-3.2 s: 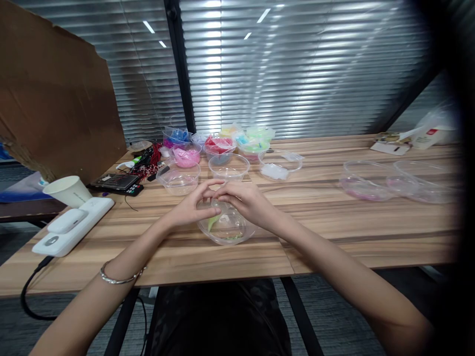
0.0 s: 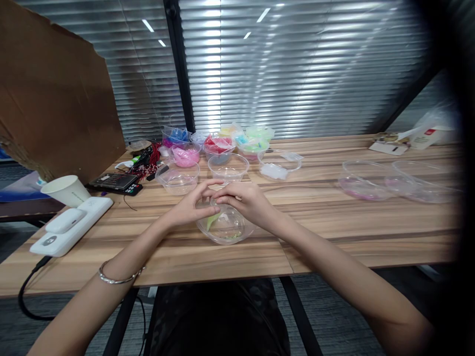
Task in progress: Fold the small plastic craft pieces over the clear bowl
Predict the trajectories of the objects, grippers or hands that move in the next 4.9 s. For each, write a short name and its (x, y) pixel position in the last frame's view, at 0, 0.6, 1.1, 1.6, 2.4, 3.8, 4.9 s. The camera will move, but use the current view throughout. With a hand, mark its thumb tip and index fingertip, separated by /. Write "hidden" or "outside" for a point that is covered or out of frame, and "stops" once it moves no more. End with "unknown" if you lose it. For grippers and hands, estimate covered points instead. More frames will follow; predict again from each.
right hand: (218, 199)/(209, 197) (219, 198)/(212, 197) (220, 201)/(217, 202) (220, 198)/(211, 200) (223, 198)/(212, 200) (224, 198)/(208, 197) (221, 193)/(208, 189)

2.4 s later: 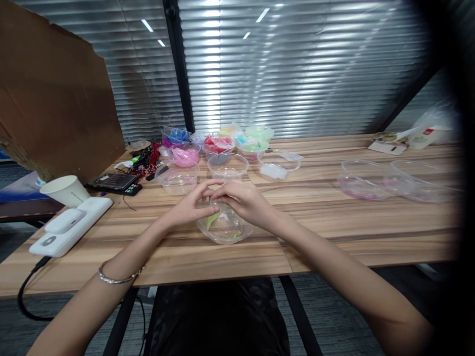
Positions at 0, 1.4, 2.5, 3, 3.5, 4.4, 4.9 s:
clear round plastic bowl: (225, 218) (225, 218) (225, 218) (225, 218) (225, 218) (226, 229) (225, 231)
left hand: (220, 210)/(224, 183) (219, 209)/(224, 183) (218, 210)/(223, 183) (217, 209)/(215, 175) (212, 198)/(210, 175) (211, 201)/(208, 183) (211, 202)/(209, 184)
right hand: (222, 198)/(212, 200) (223, 198)/(207, 197) (220, 193)/(208, 189) (219, 196)/(206, 191) (231, 188)/(216, 184) (230, 223)/(231, 226) (233, 240)/(213, 246)

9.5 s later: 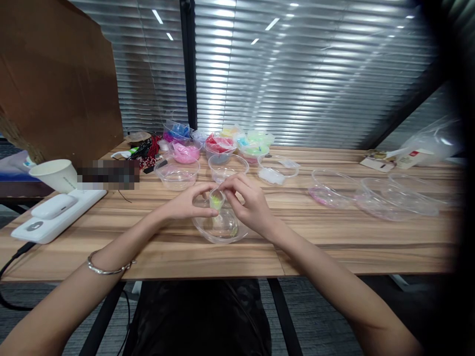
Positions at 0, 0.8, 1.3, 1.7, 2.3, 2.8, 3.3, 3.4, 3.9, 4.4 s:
left hand: (216, 214)/(224, 188) (218, 211)/(224, 188) (217, 208)/(223, 189) (214, 204)/(220, 186) (216, 218)/(225, 195) (217, 218)/(226, 197) (218, 217)/(225, 197) (218, 217)/(225, 198) (218, 219)/(226, 200) (220, 221)/(228, 203)
right hand: (228, 191)/(219, 193) (228, 195)/(216, 188) (235, 193)/(221, 191) (229, 208)/(213, 207) (228, 231)/(223, 239) (226, 235)/(221, 246) (226, 238)/(230, 248) (225, 239)/(227, 249) (221, 244)/(220, 252) (228, 240)/(223, 245)

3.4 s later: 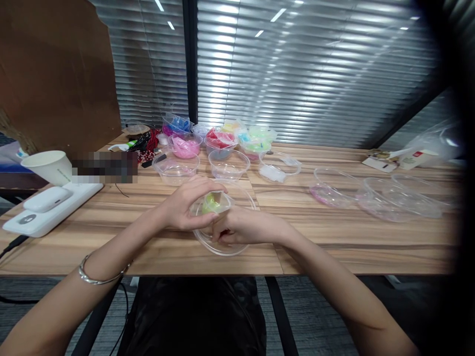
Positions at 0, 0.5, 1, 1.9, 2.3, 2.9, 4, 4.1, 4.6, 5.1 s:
right hand: (224, 236)/(225, 247) (219, 242)/(218, 249) (226, 237)/(221, 242) (225, 237)/(222, 247) (226, 250)/(220, 258) (232, 254)/(229, 256) (232, 254)/(234, 254) (234, 255)/(234, 254) (238, 256)/(232, 252) (237, 251)/(232, 242)

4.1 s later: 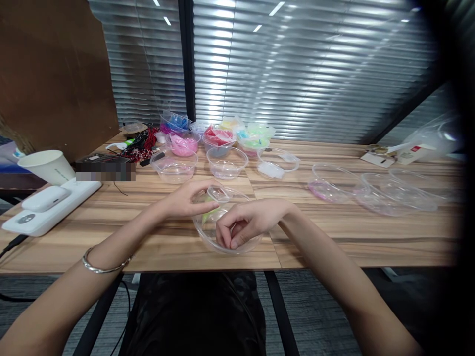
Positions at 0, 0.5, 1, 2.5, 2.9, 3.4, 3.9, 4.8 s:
clear round plastic bowl: (226, 222) (226, 222) (222, 219) (221, 213) (221, 213) (221, 213) (221, 213) (229, 217)
right hand: (233, 250)/(233, 250) (237, 252)/(231, 247) (236, 247)/(230, 237) (222, 187)/(215, 180) (226, 182)/(222, 180) (222, 185)/(218, 176) (217, 193)/(216, 193) (236, 216)/(233, 219)

